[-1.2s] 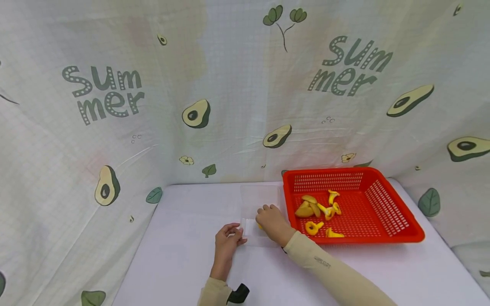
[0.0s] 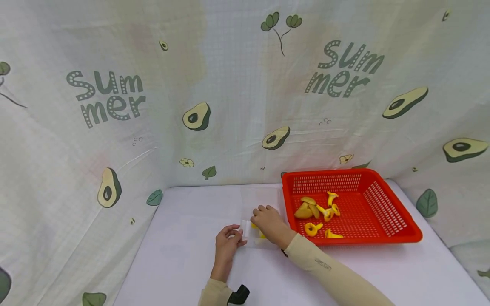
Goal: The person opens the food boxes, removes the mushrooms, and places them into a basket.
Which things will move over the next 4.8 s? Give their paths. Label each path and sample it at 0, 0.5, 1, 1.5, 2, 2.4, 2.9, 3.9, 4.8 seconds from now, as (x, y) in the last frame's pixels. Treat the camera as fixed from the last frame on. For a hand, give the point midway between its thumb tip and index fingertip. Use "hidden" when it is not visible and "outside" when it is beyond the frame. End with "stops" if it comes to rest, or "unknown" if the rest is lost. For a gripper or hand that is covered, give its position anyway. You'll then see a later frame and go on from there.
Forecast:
yellow chanterelle mushroom: (255, 226) (253, 216) (273, 209) (302, 201) (323, 205) (333, 207) (346, 213) (338, 230) (338, 230)
right hand: (258, 229) (257, 222) (279, 215) (309, 208) (333, 210) (342, 212) (354, 216) (354, 222) (290, 228)

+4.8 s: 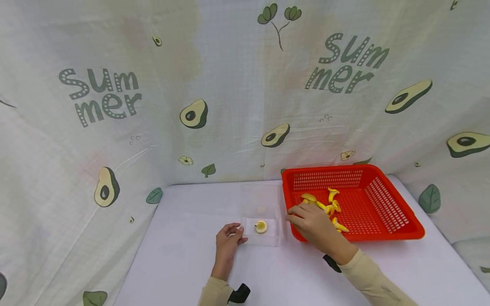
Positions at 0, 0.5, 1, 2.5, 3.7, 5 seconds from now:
yellow mushroom with white cap: (261, 227) (261, 227) (261, 227) (259, 229) (297, 206) (345, 205)
right hand: (291, 225) (266, 229) (259, 231) (259, 231) (306, 209) (359, 207)

